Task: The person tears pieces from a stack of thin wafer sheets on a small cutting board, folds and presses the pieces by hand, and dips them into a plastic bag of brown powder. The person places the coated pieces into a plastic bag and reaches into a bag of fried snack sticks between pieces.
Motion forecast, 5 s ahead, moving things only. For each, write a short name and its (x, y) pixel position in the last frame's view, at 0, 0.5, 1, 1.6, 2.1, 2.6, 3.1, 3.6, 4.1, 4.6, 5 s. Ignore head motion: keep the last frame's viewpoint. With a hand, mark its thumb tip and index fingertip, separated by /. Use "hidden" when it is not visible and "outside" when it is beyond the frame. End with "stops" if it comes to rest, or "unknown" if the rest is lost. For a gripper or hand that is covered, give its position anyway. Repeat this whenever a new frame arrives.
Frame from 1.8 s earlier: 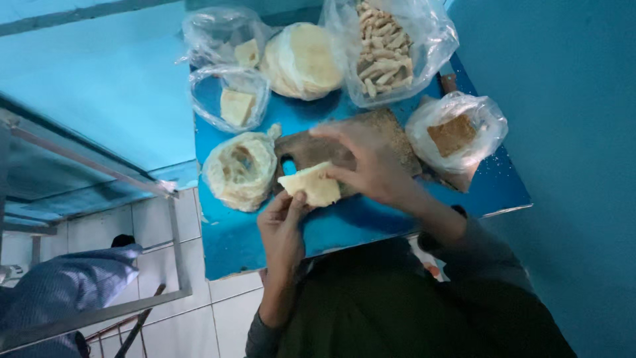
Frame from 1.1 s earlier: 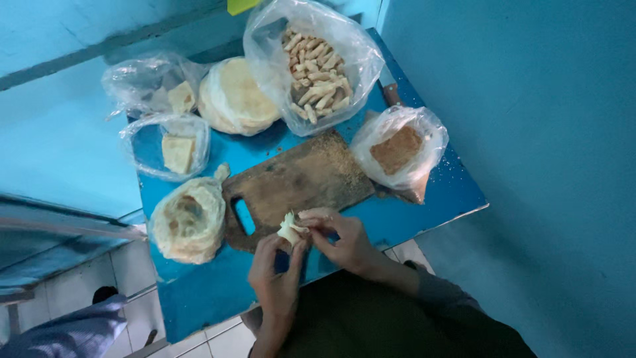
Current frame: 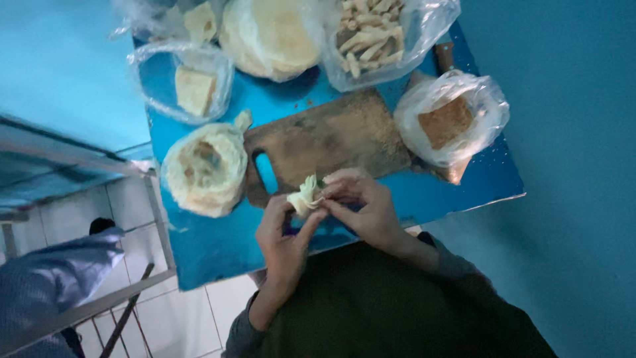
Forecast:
stack of cut wafer sheets: (305, 198) (256, 216) (239, 222) stops
thin lacy wafer sheet: hidden (351, 157) (309, 163) (308, 173) (330, 177) (326, 178) (318, 177) (311, 179) (328, 185) (267, 214) (277, 203)
thin smooth wafer sheet: hidden hidden hidden hidden hidden hidden hidden hidden hidden (311, 136) (307, 157)
left hand: (314, 212)/(302, 204) (252, 223)/(234, 210) (253, 230)/(231, 218) (308, 190)/(313, 179) (308, 177)/(325, 162) (319, 188)/(323, 181) (320, 194)/(318, 184) (320, 199)/(314, 183) (309, 203)/(308, 171) (270, 232)/(246, 188) (282, 222)/(267, 187)
right hand: (331, 204)/(331, 179) (373, 150)/(374, 133) (327, 170)/(312, 143) (324, 198)/(311, 177) (345, 168)/(355, 122) (346, 171)/(361, 148) (336, 190)/(339, 169) (333, 191)/(336, 164) (341, 166)/(335, 141) (331, 154)/(324, 143) (327, 165)/(318, 147)

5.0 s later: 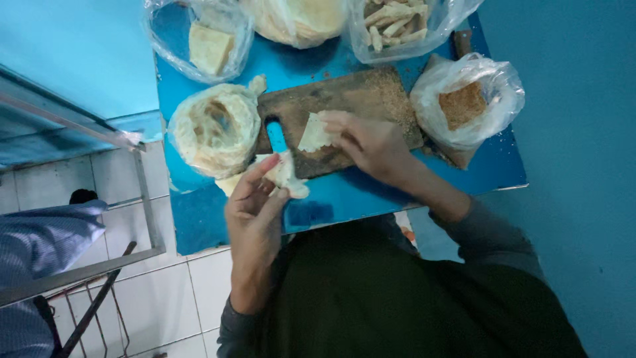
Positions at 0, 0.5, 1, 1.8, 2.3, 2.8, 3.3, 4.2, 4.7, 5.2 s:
thin lacy wafer sheet: (283, 174) (329, 161) (325, 148) stops
small rolled snack stick: hidden hidden hidden hidden hidden hidden hidden (346, 156) (356, 163) (364, 165)
left hand: (287, 194)/(274, 157) (308, 170)/(305, 160) (315, 161)/(311, 147) (306, 166)/(305, 152) (312, 183)/(302, 171) (315, 191)/(307, 176) (319, 190)/(312, 177) (334, 165)/(334, 152) (355, 168)/(352, 154) (356, 177)/(363, 174)
right hand: (336, 142)/(329, 122) (337, 161)/(329, 131) (331, 140)/(330, 121) (428, 70)/(424, 57) (386, 8)/outside outside (399, 1)/outside (380, 144)/(363, 107) (372, 160)/(369, 139) (385, 177)/(382, 161)

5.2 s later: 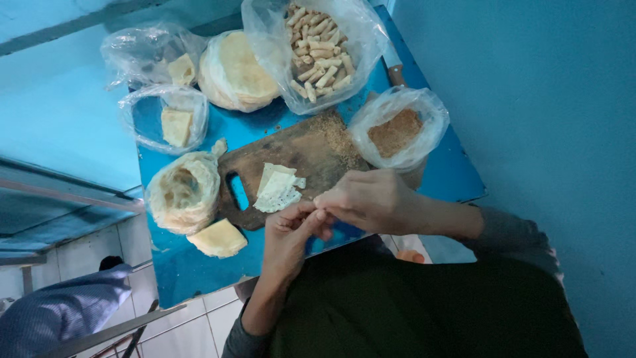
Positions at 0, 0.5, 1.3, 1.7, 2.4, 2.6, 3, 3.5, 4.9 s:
small rolled snack stick: (319, 203) (335, 227) hidden hidden hidden hidden hidden hidden hidden
left hand: (320, 213)/(328, 209) (332, 229)/(338, 228) (310, 97)/(306, 83) (270, 69)/(263, 46) (231, 271)/(228, 250) (228, 273)/(224, 253) (230, 285)/(227, 265) (239, 287)/(238, 269) (236, 286)/(235, 272)
right hand: (333, 212)/(324, 199) (345, 225)/(327, 201) (409, 167)/(421, 132) (471, 152)/(452, 150) (421, 134)/(402, 122) (423, 122)/(423, 117) (421, 115)/(426, 111) (410, 113)/(390, 97) (417, 116)/(415, 120)

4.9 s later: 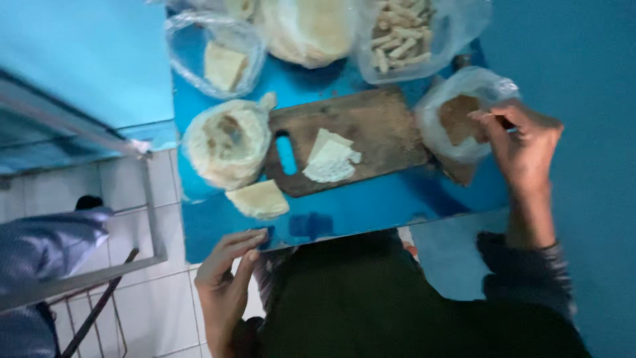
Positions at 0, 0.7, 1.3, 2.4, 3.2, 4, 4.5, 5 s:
thin lacy wafer sheet: (331, 162) (331, 162) (331, 162) (331, 162) (331, 162) (328, 163) (340, 153) (350, 175)
left hand: (257, 251)/(259, 237) (224, 217)/(203, 201) (246, 222)/(229, 209) (329, 187)/(315, 162) (335, 185)/(315, 162) (288, 192)/(282, 178) (287, 195)/(275, 178) (334, 195)/(316, 158)
right hand: (478, 111)/(476, 115) (259, 131)/(245, 118) (262, 131)/(247, 139) (348, 134)/(319, 129) (419, 118)/(412, 81) (333, 186)/(318, 163) (346, 152)/(344, 114) (372, 164)/(359, 129)

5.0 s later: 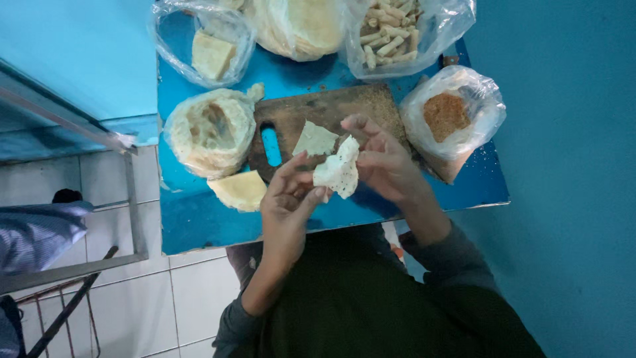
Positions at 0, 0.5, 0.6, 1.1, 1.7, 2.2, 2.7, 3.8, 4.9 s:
thin lacy wafer sheet: (338, 170) (313, 138) (311, 141) (330, 134) (312, 148) (321, 154) stops
left hand: (321, 189)/(304, 152) (280, 181)/(255, 154) (281, 183)/(266, 158) (306, 176)/(301, 160) (291, 181)/(286, 164) (315, 185)/(315, 166) (317, 190)/(314, 174) (327, 195)/(317, 181) (286, 176)/(279, 169)
right hand: (360, 159)/(348, 124) (330, 153)/(313, 135) (313, 161)/(304, 140) (346, 127)/(351, 92) (318, 169)/(306, 150) (342, 159)/(342, 126) (325, 166)/(320, 141) (341, 150)/(342, 123) (422, 123)/(419, 104)

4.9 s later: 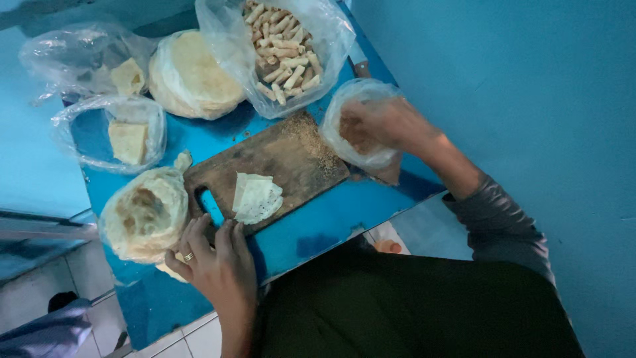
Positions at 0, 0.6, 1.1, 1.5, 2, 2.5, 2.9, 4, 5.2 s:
left hand: (239, 227)/(229, 223) (247, 215)/(235, 211) (252, 207)/(239, 207) (252, 210)/(247, 210) (262, 210)/(256, 209) (258, 218)/(257, 199) (262, 207)/(257, 196) (268, 210)/(268, 200) (262, 214)/(259, 213)
right hand: (356, 131)/(346, 114) (373, 109)/(387, 79) (265, 199)/(263, 187) (275, 190)/(272, 176) (288, 189)/(282, 173) (292, 193)/(284, 180) (287, 192)/(283, 175) (299, 185)/(299, 162) (278, 203)/(275, 193)

